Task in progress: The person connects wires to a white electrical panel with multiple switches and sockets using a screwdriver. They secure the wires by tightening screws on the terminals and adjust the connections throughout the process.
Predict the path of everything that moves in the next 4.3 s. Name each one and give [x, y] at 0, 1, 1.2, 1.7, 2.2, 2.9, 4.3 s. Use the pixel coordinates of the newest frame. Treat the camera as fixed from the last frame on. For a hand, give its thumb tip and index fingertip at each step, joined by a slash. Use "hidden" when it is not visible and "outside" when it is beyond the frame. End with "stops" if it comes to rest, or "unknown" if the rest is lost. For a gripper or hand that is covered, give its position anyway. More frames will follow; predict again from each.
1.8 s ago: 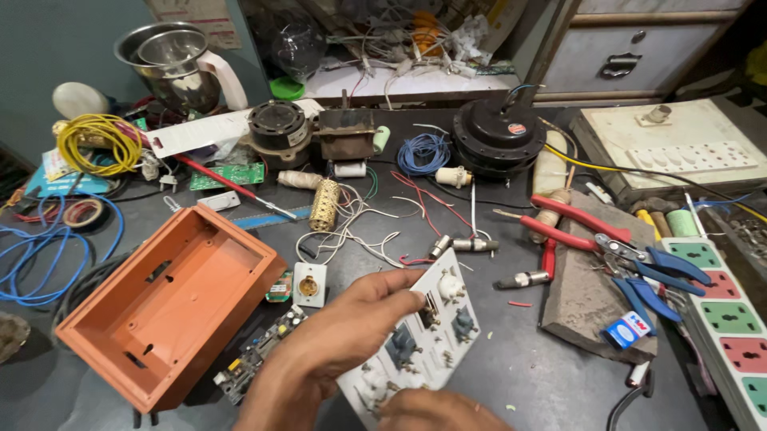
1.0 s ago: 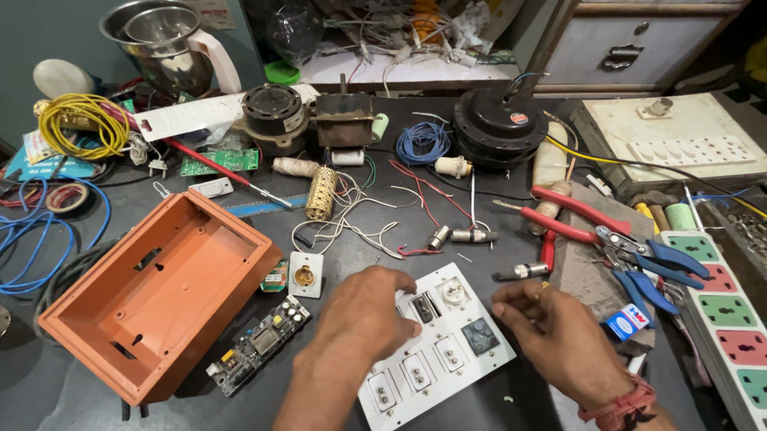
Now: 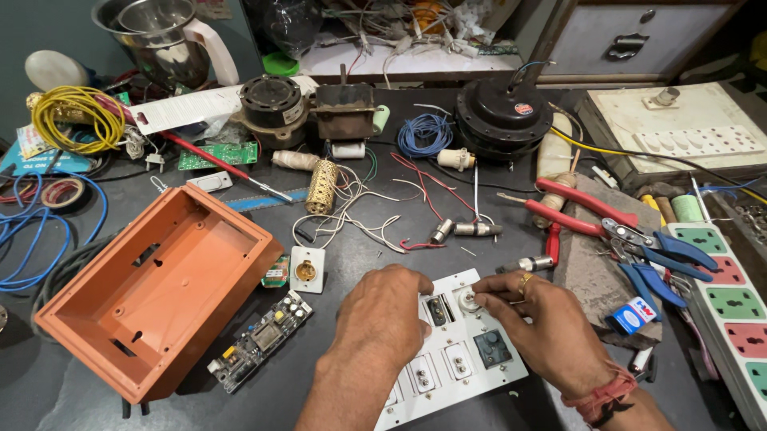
white switch panel: [436, 348] [439, 347] [438, 344] [437, 340] [439, 341] [438, 342] [426, 330]
white wire with stripped end: [354, 224] [354, 224] [354, 224] [354, 224] [354, 224] [354, 224] [349, 204]
left hand: [423, 334]/[427, 290] [421, 336]/[422, 289] [420, 333]/[421, 289] [416, 329]/[418, 287] [418, 332]/[419, 288] [420, 332]/[421, 288] [378, 234]/[385, 230]

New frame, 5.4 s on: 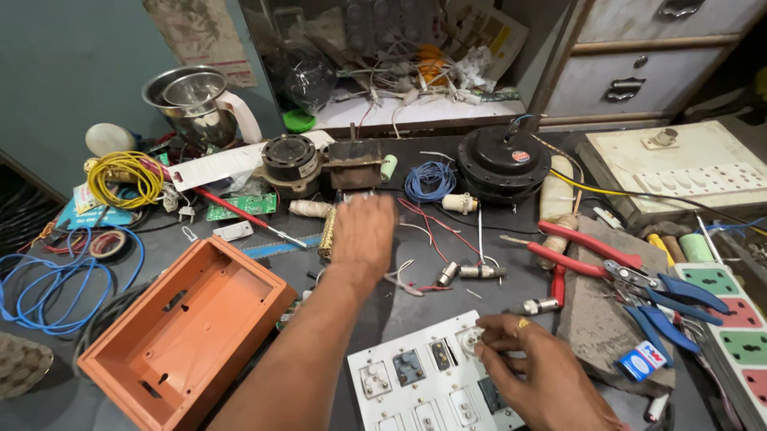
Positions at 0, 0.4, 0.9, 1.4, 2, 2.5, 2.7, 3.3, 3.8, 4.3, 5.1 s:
white wire with stripped end: [389, 273] [374, 281] [360, 286] [389, 350] outside outside [385, 405] [407, 369] [420, 368] [427, 369] [408, 360]
left hand: [382, 219]/[388, 209] [368, 271]/[380, 242] [408, 320]/[421, 299] [423, 346]/[417, 350] outside outside [396, 404]/[383, 400] [417, 370]/[408, 370] [427, 372]/[417, 370] [426, 373]/[420, 369] [404, 364]/[399, 355]
right hand: [476, 349]/[482, 321] [479, 339]/[481, 312] [470, 341]/[461, 333] [464, 367]/[453, 360] outside [473, 427]/[471, 421] [483, 390]/[477, 387] [502, 344]/[500, 315] [479, 361]/[475, 346] [460, 376]/[455, 357] [485, 363]/[472, 352]

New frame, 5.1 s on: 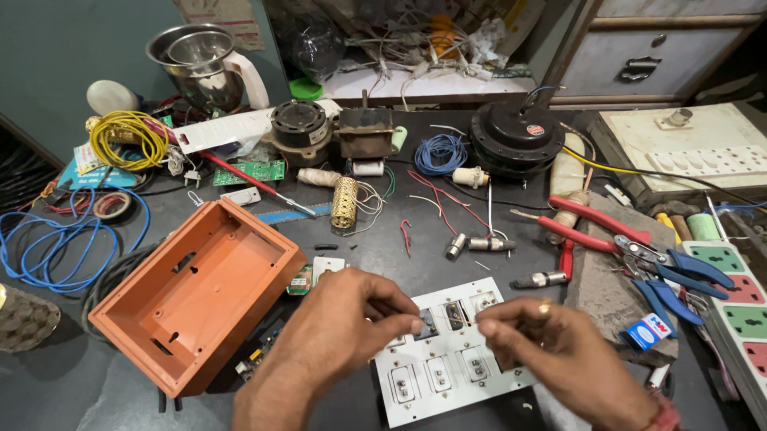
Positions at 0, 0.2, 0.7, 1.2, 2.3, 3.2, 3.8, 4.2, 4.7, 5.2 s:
white wire with stripped end: [419, 326] [419, 321] [420, 325] [416, 319] [430, 315] [437, 325] [439, 326] [424, 318] [424, 329] [413, 351]
left hand: [418, 327]/[413, 319] [415, 324]/[406, 318] [419, 332]/[409, 327] [417, 323]/[407, 320] [423, 326]/[423, 314] [434, 334]/[427, 328] [433, 334]/[430, 328] [424, 322]/[413, 317] [421, 339]/[413, 335] [410, 363]/[401, 356]
right hand: [494, 332]/[481, 321] [514, 318]/[501, 315] [513, 301]/[516, 338] [553, 274]/[515, 288] [530, 295]/[545, 346] [494, 332]/[485, 317] [510, 309]/[495, 327] [526, 316]/[509, 295] [518, 328]/[506, 317] [495, 325]/[511, 359]

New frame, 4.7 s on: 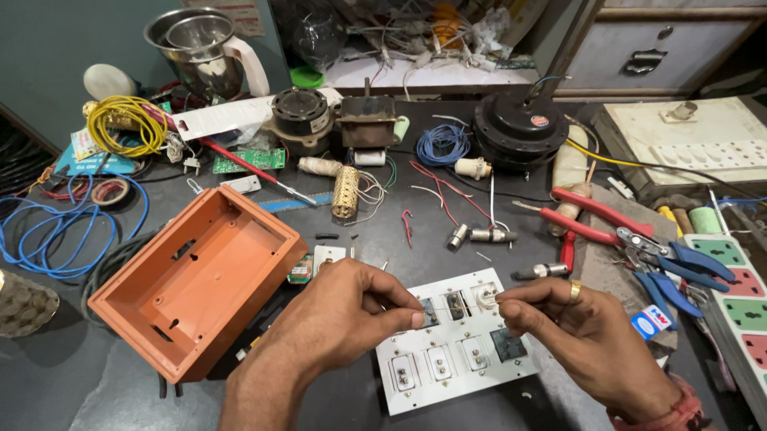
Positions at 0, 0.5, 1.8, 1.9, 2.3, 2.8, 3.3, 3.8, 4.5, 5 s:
white switch panel: [452, 340] [452, 340] [452, 340] [452, 340] [444, 293] [438, 279] [442, 256] stops
white wire with stripped end: [424, 314] [413, 336] [402, 327] [405, 323] [410, 308] [404, 294] [410, 280] [413, 270] [413, 269] [410, 274]
left hand: [422, 323]/[413, 319] [410, 346]/[401, 340] [395, 338]/[388, 330] [401, 332]/[392, 328] [406, 320]/[399, 312] [401, 301]/[396, 295] [404, 288]/[398, 279] [407, 278]/[405, 268] [414, 276]/[407, 271] [407, 282]/[403, 275]
right hand: [518, 314]/[506, 303] [495, 311]/[510, 345] [484, 290]/[490, 306] [479, 283]/[482, 297] [490, 344]/[490, 272] [470, 341]/[482, 279] [482, 309]/[491, 255] [487, 275]/[484, 268] [500, 257]/[504, 299] [505, 258]/[480, 276]

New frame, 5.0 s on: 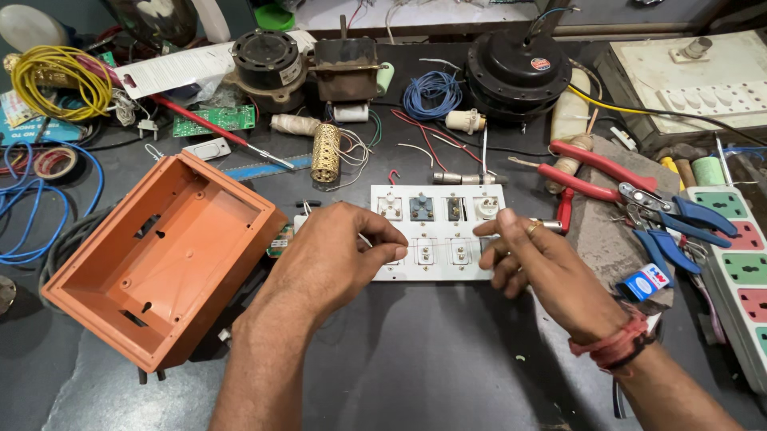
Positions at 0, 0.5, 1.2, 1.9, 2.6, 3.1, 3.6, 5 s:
white wire with stripped end: [405, 247] [406, 248] [407, 256] [395, 253] [388, 264] [392, 278] [390, 286] [311, 255]
red-handled pliers: [593, 175] [593, 175] [593, 175] [593, 175] [622, 164] [624, 156] [627, 163] [615, 161]
blue-handled wire cutter: [683, 215] [683, 215] [683, 215] hidden hidden [722, 225] [718, 229] [699, 226]
beige thread spool: [567, 165] [567, 165] [567, 165] [567, 165] [567, 165] [578, 153] [546, 151] [504, 129]
blue 9V battery: [646, 281] [646, 281] [646, 281] [646, 281] [646, 281] [663, 274] [676, 268] [645, 271]
left hand: [402, 256]/[397, 248] [403, 256]/[398, 249] [403, 265]/[398, 257] [390, 263]/[381, 257] [378, 277]/[376, 269] [388, 291]/[384, 284] [387, 297]/[387, 291] [326, 227]/[322, 211]
right hand: [508, 224]/[480, 243] [489, 244]/[480, 259] [484, 242]/[502, 296] [610, 204]/[625, 187] [610, 196]/[653, 169] [566, 216]/[583, 194] [562, 219]/[562, 196] [541, 206]/[530, 207]

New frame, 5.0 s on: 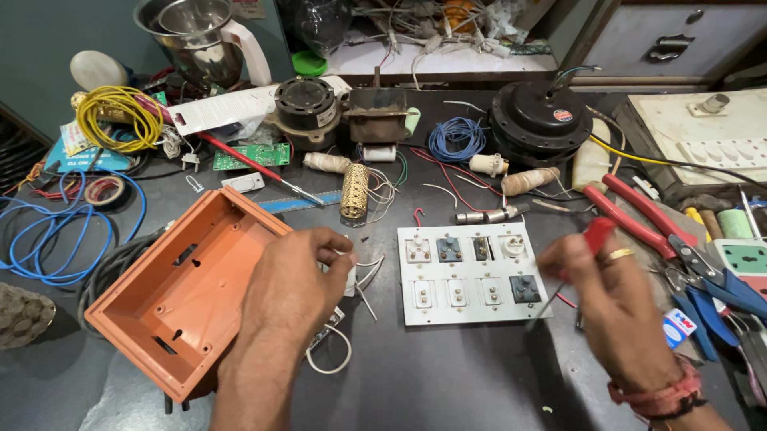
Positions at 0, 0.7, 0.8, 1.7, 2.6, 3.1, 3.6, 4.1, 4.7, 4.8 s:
white wire with stripped end: [342, 293] [358, 298] [319, 284] stops
short red screwdriver: [587, 249] [485, 321] [492, 304] [473, 292] [449, 308] [446, 307] [448, 302] [503, 276] [495, 281] [493, 285]
white bulb holder with brass socket: [348, 280] [354, 271] [338, 237] stops
left hand: [352, 264]/[348, 249] [369, 288]/[367, 253] [378, 288]/[375, 242] [416, 314]/[425, 301] stops
right hand: [559, 253]/[548, 253] [465, 333]/[465, 309] [485, 308]/[482, 294] [474, 312]/[472, 267] [461, 322]/[446, 282] [458, 322]/[444, 289] [457, 325]/[445, 285] [511, 284]/[509, 244] [499, 289]/[497, 254] [504, 287]/[496, 254]

